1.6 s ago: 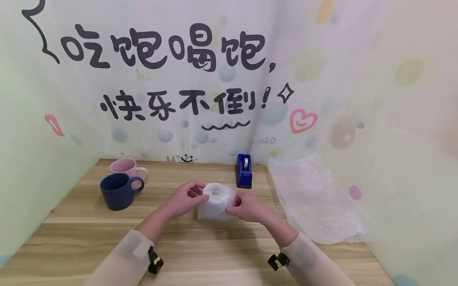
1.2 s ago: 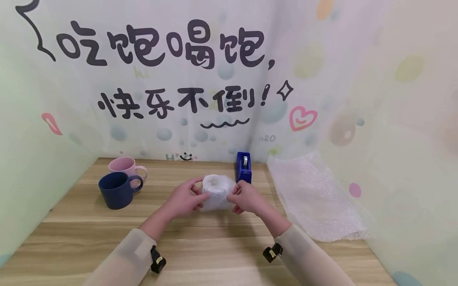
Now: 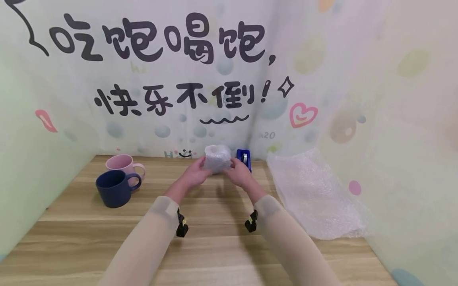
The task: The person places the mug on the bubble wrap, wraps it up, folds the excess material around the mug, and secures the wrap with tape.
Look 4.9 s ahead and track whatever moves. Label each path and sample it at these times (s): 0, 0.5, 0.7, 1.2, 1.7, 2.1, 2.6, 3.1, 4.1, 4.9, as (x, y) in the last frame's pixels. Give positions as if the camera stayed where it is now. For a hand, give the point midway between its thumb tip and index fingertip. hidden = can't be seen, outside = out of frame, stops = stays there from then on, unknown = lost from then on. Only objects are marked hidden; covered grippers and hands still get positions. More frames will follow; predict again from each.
clear bubble wrap sheet: (313, 196) (313, 196) (313, 196) (315, 195) (311, 188) (268, 180) (216, 215) (208, 224) stops
left hand: (208, 163) (202, 188) (198, 196) (196, 200) (193, 198) (181, 174) (178, 180) (177, 224) (173, 192) (113, 177)
right hand: (227, 164) (279, 190) (293, 208) (298, 209) (296, 191) (264, 203) (242, 242) (239, 241) (239, 220) (239, 221)

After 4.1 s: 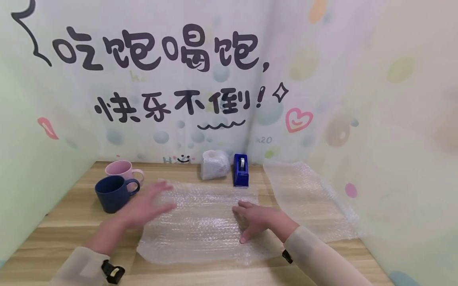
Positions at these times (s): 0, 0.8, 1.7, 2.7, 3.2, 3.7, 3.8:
dark blue mug: (113, 194) (114, 192) (132, 174) (212, 200) (212, 203) stops
left hand: (171, 196) (112, 181) (133, 167) (212, 195) (213, 197) stops

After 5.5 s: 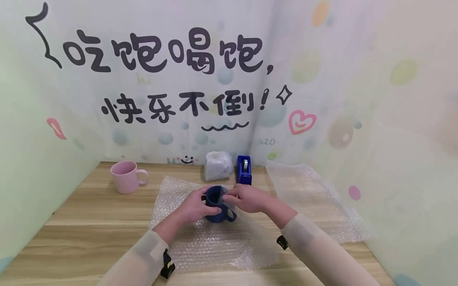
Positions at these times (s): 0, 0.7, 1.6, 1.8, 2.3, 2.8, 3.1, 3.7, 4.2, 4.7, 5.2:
clear bubble wrap sheet: (209, 229) (203, 227) (216, 232) (217, 232) (217, 232) (218, 232) (220, 231) (222, 232) (230, 230) stops

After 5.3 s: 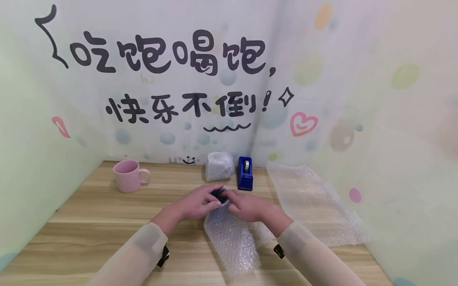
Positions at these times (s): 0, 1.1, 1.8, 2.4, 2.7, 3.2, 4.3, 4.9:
clear bubble wrap sheet: (232, 229) (229, 223) (223, 209) (221, 208) (222, 203) (221, 207) stops
right hand: (224, 198) (230, 265) (216, 192) (218, 199) (215, 207) (217, 207) (224, 204) (222, 202)

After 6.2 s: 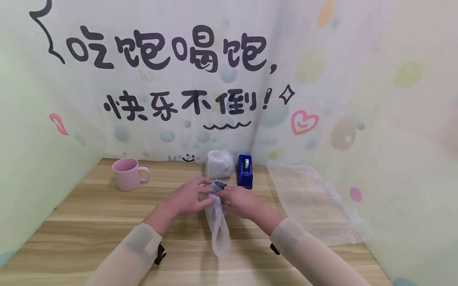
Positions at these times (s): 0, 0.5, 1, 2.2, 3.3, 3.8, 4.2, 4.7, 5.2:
clear bubble wrap sheet: (218, 214) (219, 213) (218, 202) stops
right hand: (218, 202) (220, 227) (220, 200) (221, 195) (217, 200) (217, 201) (218, 200) (219, 197) (249, 171)

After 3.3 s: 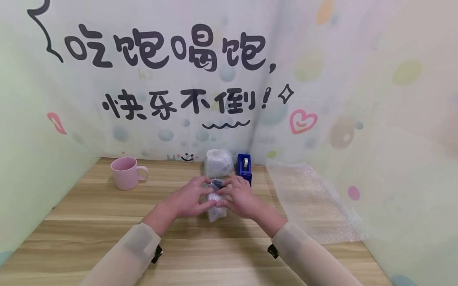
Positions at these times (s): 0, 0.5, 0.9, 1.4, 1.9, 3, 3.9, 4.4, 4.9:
right hand: (216, 200) (216, 200) (217, 200) (218, 196) (248, 170) (246, 171) (245, 172) stops

